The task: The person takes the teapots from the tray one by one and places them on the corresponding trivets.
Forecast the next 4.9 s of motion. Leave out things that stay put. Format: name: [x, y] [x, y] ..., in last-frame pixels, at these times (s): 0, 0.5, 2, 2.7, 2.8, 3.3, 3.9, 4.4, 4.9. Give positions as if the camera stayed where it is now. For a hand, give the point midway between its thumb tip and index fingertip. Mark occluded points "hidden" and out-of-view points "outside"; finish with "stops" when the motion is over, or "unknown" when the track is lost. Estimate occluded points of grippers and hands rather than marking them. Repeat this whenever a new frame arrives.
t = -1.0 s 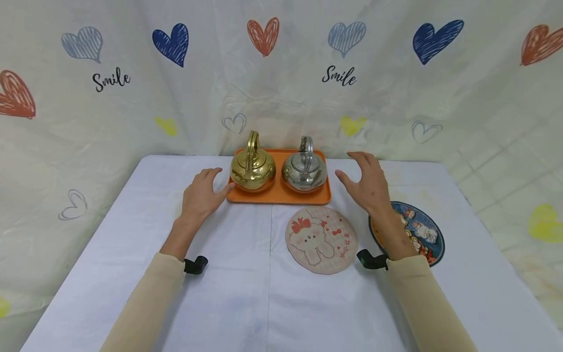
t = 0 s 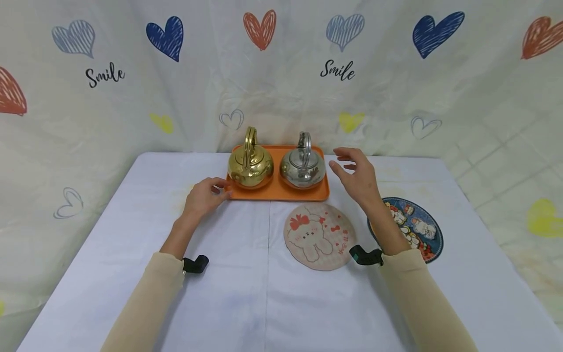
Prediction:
right hand: [341, 156] [333, 155] [317, 155] [314, 154] [313, 155] [312, 155] [307, 156] [307, 156] [311, 154]

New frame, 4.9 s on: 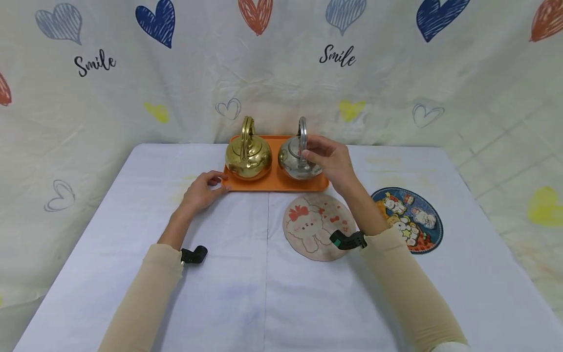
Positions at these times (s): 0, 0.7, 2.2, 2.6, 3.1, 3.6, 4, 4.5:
silver teapot: [301, 156] [302, 156] [314, 159] [318, 159] [324, 159] [330, 158] [335, 159] [345, 161]
right hand: [310, 145] [313, 143] [326, 146] [332, 146] [340, 144] [347, 143] [353, 146] [363, 148]

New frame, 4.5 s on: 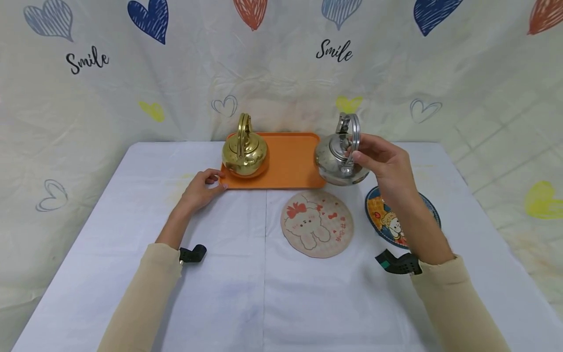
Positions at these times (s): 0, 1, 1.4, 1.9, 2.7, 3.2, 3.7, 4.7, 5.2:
silver teapot: [342, 157] [353, 165] [358, 169] [364, 172] [375, 177] [379, 180] [387, 184] [399, 191] [405, 195]
right hand: [361, 144] [373, 152] [379, 157] [386, 160] [398, 167] [401, 170] [410, 174] [425, 182] [435, 185]

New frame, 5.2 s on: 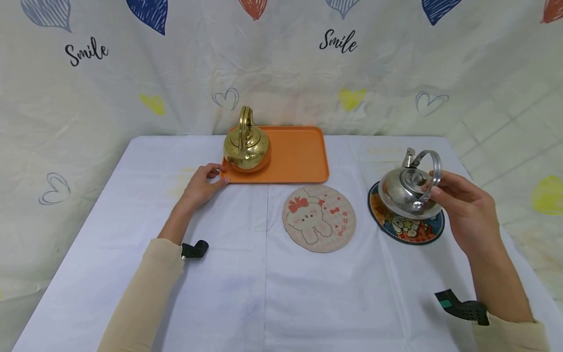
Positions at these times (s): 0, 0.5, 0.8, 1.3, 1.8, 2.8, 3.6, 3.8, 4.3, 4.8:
right hand: [440, 181] [449, 185] [451, 188] [454, 195] [454, 194] [459, 166] [438, 150] [430, 146] [408, 140] [383, 140]

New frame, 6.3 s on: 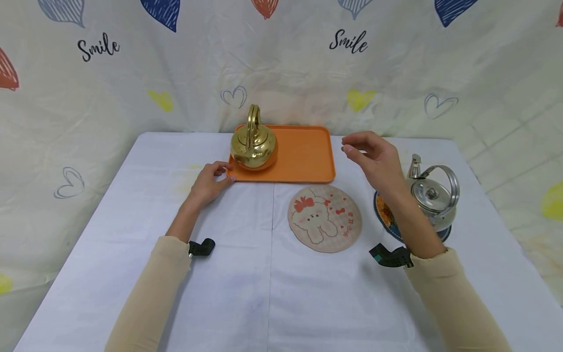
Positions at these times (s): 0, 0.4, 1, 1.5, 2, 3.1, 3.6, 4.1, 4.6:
right hand: [352, 144] [342, 144] [330, 146] [322, 146] [316, 145] [300, 144] [293, 144] [285, 144] [280, 144]

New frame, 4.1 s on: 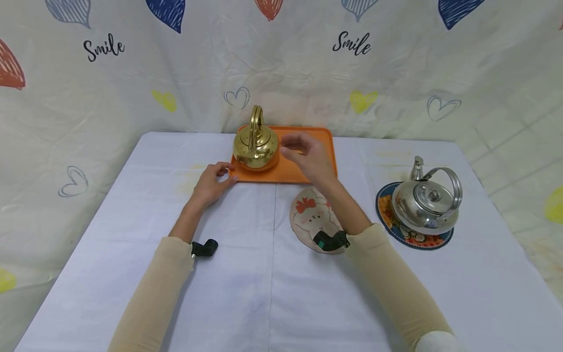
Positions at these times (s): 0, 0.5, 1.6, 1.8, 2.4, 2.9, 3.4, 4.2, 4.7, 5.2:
right hand: [288, 145] [283, 145] [267, 145] [265, 145] [262, 144] [260, 139] [260, 135] [260, 132] [261, 132] [264, 134]

